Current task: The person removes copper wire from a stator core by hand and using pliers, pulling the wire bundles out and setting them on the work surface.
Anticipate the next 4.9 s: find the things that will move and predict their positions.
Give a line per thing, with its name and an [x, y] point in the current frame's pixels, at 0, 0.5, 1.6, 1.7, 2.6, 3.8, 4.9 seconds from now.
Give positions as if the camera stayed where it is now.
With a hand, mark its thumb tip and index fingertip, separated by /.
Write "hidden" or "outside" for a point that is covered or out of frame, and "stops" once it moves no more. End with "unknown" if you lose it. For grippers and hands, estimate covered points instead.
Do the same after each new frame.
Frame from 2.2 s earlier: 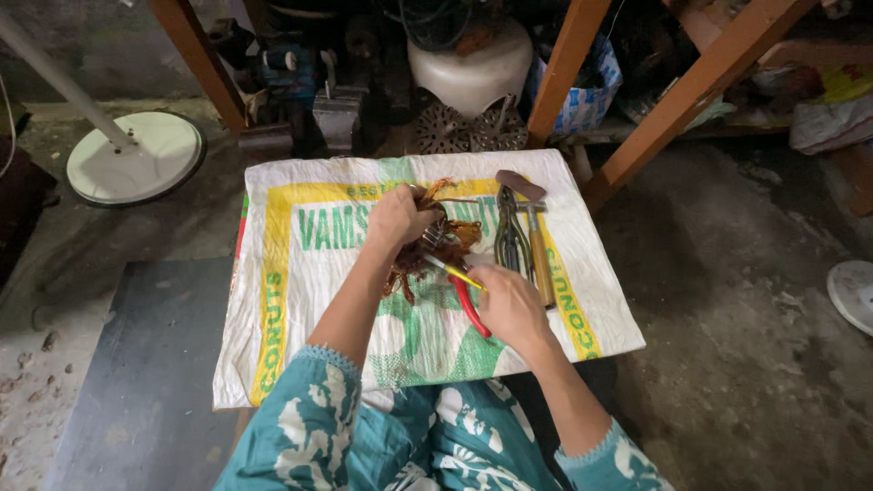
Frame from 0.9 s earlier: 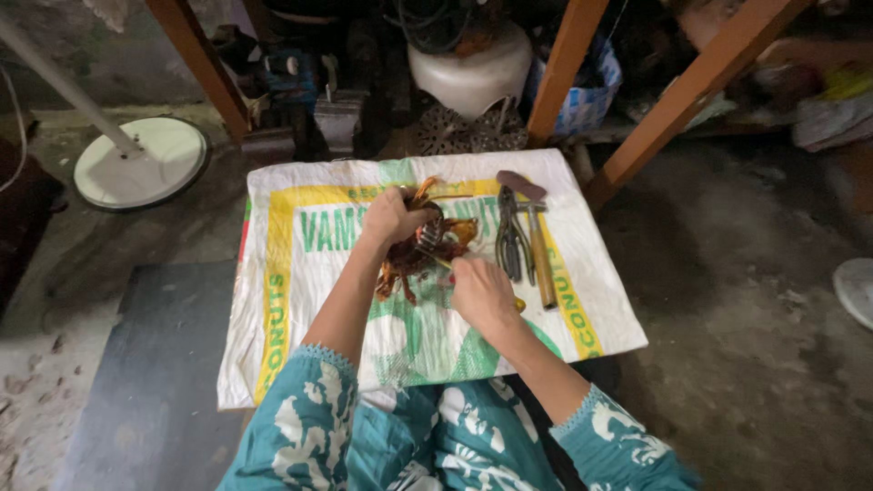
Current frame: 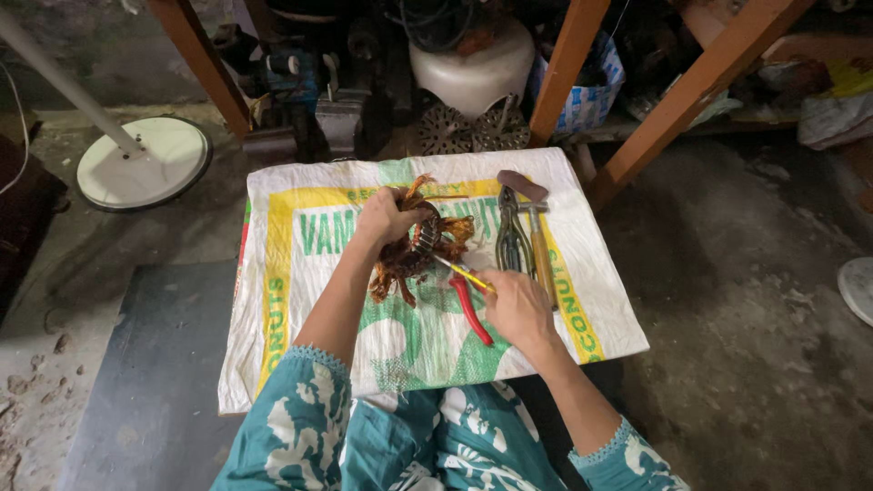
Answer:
right hand: [493, 292]/[482, 277] [494, 288]/[477, 273] [495, 287]/[476, 270] [494, 286]/[477, 270] [489, 287]/[472, 272] [472, 281]/[459, 271] [481, 287]/[474, 271]

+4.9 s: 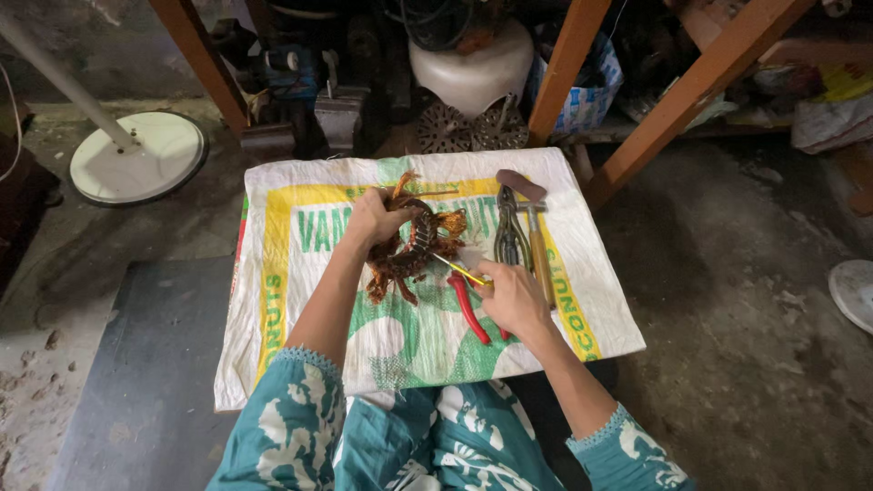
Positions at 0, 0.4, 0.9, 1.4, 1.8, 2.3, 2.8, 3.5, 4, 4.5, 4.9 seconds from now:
yellow-handled screwdriver: [479, 281] [480, 281] [480, 280] [480, 277] [478, 278] [470, 280] [464, 283] [477, 278] [482, 285] [472, 294] [484, 323]
right hand: [481, 288]/[474, 272] [478, 287]/[474, 270] [481, 287]/[474, 269] [481, 279]/[471, 263] [481, 287]/[472, 277] [469, 284]/[467, 271] [466, 288]/[464, 273] [479, 279]/[466, 266] [470, 288]/[463, 280] [475, 291]/[461, 274] [485, 319]/[475, 306]

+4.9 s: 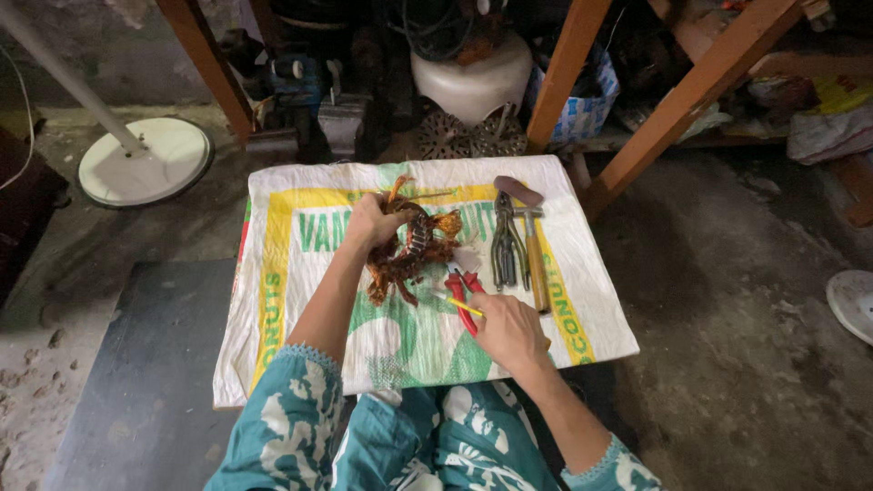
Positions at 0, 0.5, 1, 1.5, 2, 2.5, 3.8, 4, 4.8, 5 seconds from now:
yellow-handled screwdriver: [477, 312] [504, 284] [497, 313] stops
red-handled pliers: [467, 295] [467, 295] [466, 294] [472, 275] [471, 260] [468, 260] [456, 272] [457, 264] [504, 273] [497, 274]
left hand: [411, 214]/[400, 206] [416, 213]/[399, 203] [429, 222]/[408, 205] [432, 220]/[417, 204] [430, 217]/[413, 204] [430, 218]/[411, 205] [425, 220]/[407, 204] [423, 221]/[408, 206] [410, 215]/[396, 208] [411, 214]/[397, 208]
right hand: [481, 317]/[471, 305] [506, 290]/[507, 283] [466, 317]/[479, 300] [481, 305]/[481, 288] [474, 282]/[477, 264] [472, 283]/[477, 262] [463, 286]/[468, 285] [465, 280]/[464, 281] [504, 297]/[508, 283] [501, 298]/[506, 289]

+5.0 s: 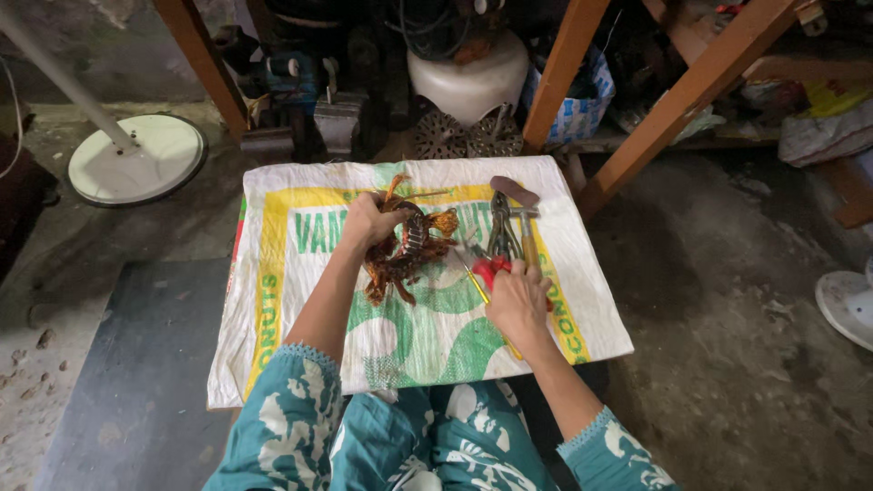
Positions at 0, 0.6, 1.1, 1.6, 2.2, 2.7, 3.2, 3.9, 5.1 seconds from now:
stator core with copper wire: [398, 239] [395, 243] [398, 246] [412, 246] [421, 242] [417, 239] [417, 238] [415, 239] [412, 242]
yellow-handled screwdriver: [487, 303] [487, 303] [487, 303] hidden hidden hidden [480, 298] [486, 312] [443, 278]
red-handled pliers: [495, 274] [510, 287] stops
left hand: [408, 213]/[394, 207] [405, 237]/[383, 213] [408, 211]/[368, 213] [413, 218]/[361, 206] [420, 214]/[386, 232] [450, 221]/[440, 176] [448, 212]/[426, 171] [440, 216]/[410, 162] [437, 215]/[392, 186]
right hand: [498, 298]/[503, 289] [476, 321]/[480, 296] [469, 325]/[473, 304] [450, 308]/[475, 271] [432, 266]/[455, 213] [451, 262]/[464, 232] [475, 324]/[479, 300] [490, 332]/[489, 309] [481, 294]/[464, 286]

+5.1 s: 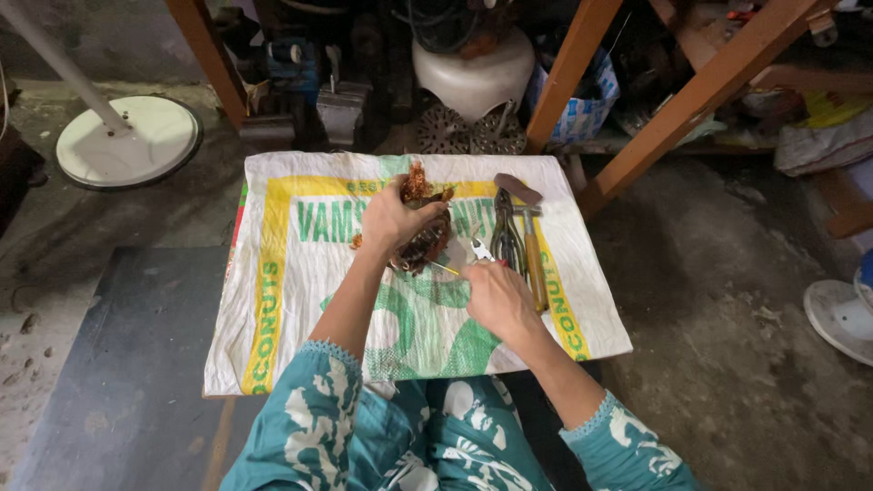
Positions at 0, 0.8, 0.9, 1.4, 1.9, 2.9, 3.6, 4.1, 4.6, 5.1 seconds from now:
yellow-handled screwdriver: [467, 276] [464, 276] [464, 281] [469, 283] [468, 279] [466, 286] [449, 277] [497, 289] [477, 318] [477, 318]
left hand: [444, 208]/[399, 177] [443, 208]/[399, 174] [441, 210]/[399, 178] [449, 211]/[413, 177] [447, 211]/[411, 176] [440, 211]/[417, 189] [425, 200]/[412, 188] [429, 198]/[412, 185] [432, 201]/[409, 183] [434, 204]/[398, 179]
right hand: [487, 290]/[470, 281] [477, 288]/[465, 277] [477, 290]/[464, 277] [473, 289]/[468, 279] [477, 283]/[463, 275] [468, 289]/[462, 281] [447, 285]/[444, 275] [487, 295]/[487, 276] [413, 251]/[419, 249] [419, 240]/[423, 239]

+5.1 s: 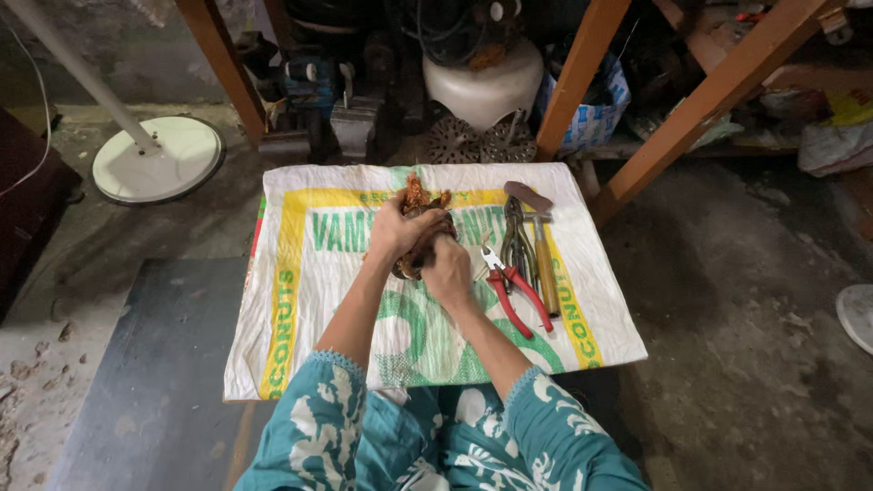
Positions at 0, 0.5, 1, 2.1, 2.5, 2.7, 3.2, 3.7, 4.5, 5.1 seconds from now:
yellow-handled screwdriver: [466, 319] [466, 319] [466, 319] [464, 286] [467, 281] [464, 279] [458, 286] [466, 285] [437, 294] [471, 292]
left hand: [439, 214]/[405, 191] [437, 215]/[409, 192] [433, 215]/[412, 195] [442, 216]/[410, 189] [442, 218]/[407, 189] [441, 218]/[407, 188] [442, 220]/[412, 191] [442, 218]/[411, 192] [441, 217]/[407, 191] [446, 205]/[388, 178]
right hand: [425, 250]/[429, 249] [486, 226]/[486, 221] [463, 276]/[472, 272] [482, 290]/[475, 275] [492, 289]/[480, 281] [495, 292]/[480, 283] [481, 299]/[478, 292] [488, 296]/[480, 278] [447, 326]/[447, 316] [474, 317]/[480, 288]

